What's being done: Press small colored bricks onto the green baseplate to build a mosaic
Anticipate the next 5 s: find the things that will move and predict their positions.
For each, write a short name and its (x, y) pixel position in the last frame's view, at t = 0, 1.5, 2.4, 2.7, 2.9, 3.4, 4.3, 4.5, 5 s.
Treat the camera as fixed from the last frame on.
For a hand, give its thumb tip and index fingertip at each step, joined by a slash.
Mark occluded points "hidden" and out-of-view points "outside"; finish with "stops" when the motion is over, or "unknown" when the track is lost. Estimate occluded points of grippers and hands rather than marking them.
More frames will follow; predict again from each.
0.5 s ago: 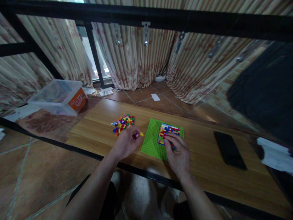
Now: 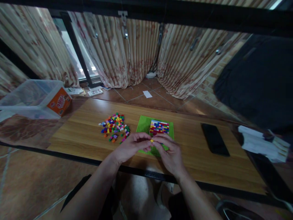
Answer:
small lavender brick: hidden hidden hidden hidden hidden (115, 136) (156, 137) (159, 138) (164, 139)
left hand: (153, 143)/(153, 142) (148, 137)/(149, 137) (151, 143)/(152, 133) (145, 143)/(149, 136) (121, 134)/(128, 135) (114, 138)/(118, 139) (157, 140)/(158, 139) (157, 139)/(158, 138) (161, 147)/(165, 141)
right hand: (154, 142)/(151, 141) (166, 140)/(169, 141) (166, 134)/(168, 136) (171, 131)/(172, 132) (171, 129)/(171, 130) (169, 129)/(170, 131) (158, 141)/(153, 140) (162, 140)/(159, 139) (166, 139)/(166, 139)

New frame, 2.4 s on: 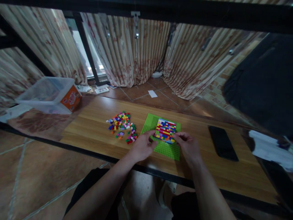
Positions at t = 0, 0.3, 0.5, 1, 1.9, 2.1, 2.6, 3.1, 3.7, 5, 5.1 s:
small lavender brick: hidden hidden hidden (122, 133) (161, 136) (165, 138) (169, 139) (170, 140) hidden hidden hidden
left hand: (156, 142)/(157, 133) (151, 141)/(154, 135) (127, 132)/(133, 133) (120, 135)/(124, 136) (163, 139)/(164, 139) (162, 138)/(164, 137) (166, 147)/(171, 141) (166, 149)/(171, 140) (166, 150)/(170, 140) (123, 130)/(125, 130) (124, 131)/(125, 131)
right hand: (172, 134)/(174, 136) (176, 132)/(177, 133) (177, 130)/(177, 131) (175, 130)/(175, 131) (164, 141)/(159, 139) (168, 139)/(165, 139) (172, 139)/(171, 139) (173, 135)/(174, 136) (171, 136)/(172, 138) (163, 137)/(161, 133) (163, 137)/(161, 133)

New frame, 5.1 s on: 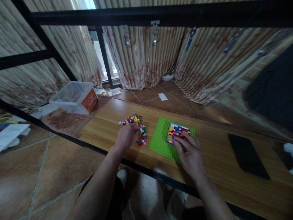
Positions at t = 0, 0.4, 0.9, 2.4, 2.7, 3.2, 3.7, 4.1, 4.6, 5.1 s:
left hand: (135, 132)/(137, 132) (136, 130)/(137, 134) (138, 128)/(139, 133) (171, 146)/(175, 146) (176, 147)/(178, 147) (176, 148)/(178, 148) (175, 146)/(175, 146) (175, 146)/(175, 146) (148, 133)/(153, 132) (146, 142)/(148, 139)
right hand: (176, 142)/(174, 138) (175, 144)/(172, 142) (175, 145)/(171, 142) (188, 139)/(183, 137) (188, 140)/(183, 138) (187, 140)/(183, 138) (180, 142)/(181, 137) (180, 143)/(180, 138) (188, 140)/(184, 139) (186, 139)/(183, 139)

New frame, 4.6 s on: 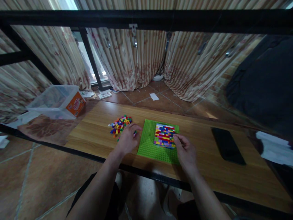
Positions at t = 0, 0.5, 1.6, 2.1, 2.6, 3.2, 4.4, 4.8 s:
left hand: (137, 134)/(142, 132) (136, 143)/(138, 140) (133, 127)/(134, 123) (124, 126)/(127, 124) (117, 124)/(119, 122) (118, 121)/(118, 121) (160, 143)/(164, 133) (160, 143)/(164, 131)
right hand: (175, 137)/(172, 136) (173, 137)/(171, 137) (173, 137)/(171, 138) (172, 137)/(171, 138) (173, 137)/(172, 137) (173, 136)/(170, 136) (167, 138)/(170, 131) (164, 138)/(170, 131)

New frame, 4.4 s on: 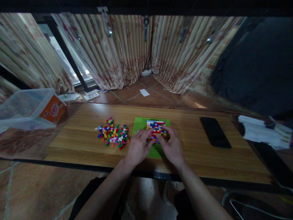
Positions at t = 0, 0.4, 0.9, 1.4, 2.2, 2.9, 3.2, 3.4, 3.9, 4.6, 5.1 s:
small light pink brick: hidden hidden hidden hidden hidden (142, 136) hidden hidden hidden hidden (147, 140)
left hand: (152, 141)/(155, 130) (152, 140)/(154, 128) (152, 141)/(154, 129) (130, 133)/(134, 127) (117, 129)/(119, 130) (144, 138)/(148, 138) (146, 140)/(147, 141) (147, 141)/(148, 142) (142, 140)/(146, 138) (142, 141)/(146, 142) (143, 142)/(147, 143)
right hand: (158, 134)/(161, 127) (155, 135)/(161, 126) (155, 136)/(161, 127) (158, 134)/(161, 128) (158, 135)/(161, 128) (148, 139)/(145, 136) (149, 140)/(146, 140) (150, 140)/(148, 141) (162, 134)/(160, 130) (151, 141)/(147, 140) (153, 139)/(151, 140)

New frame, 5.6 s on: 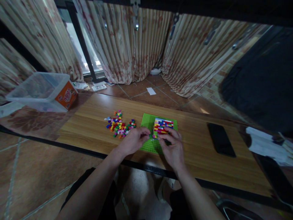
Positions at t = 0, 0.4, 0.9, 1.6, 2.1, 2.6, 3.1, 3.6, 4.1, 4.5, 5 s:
left hand: (148, 137)/(150, 138) (150, 137)/(154, 135) (151, 137)/(153, 135) (149, 136)/(153, 136) (154, 138)/(154, 139) (156, 138)/(158, 138) (154, 138)/(157, 136) (154, 138)/(158, 138) (155, 138)/(159, 138) (149, 133)/(153, 131) (152, 136)/(155, 137)
right hand: (160, 137)/(158, 138) (155, 138)/(152, 132) (155, 138)/(151, 133) (161, 136)/(159, 136) (166, 133)/(164, 133) (168, 134)/(167, 132) (169, 131)/(168, 131) (168, 132)/(165, 131) (162, 134)/(160, 132) (156, 135)/(154, 134) (158, 135)/(155, 135)

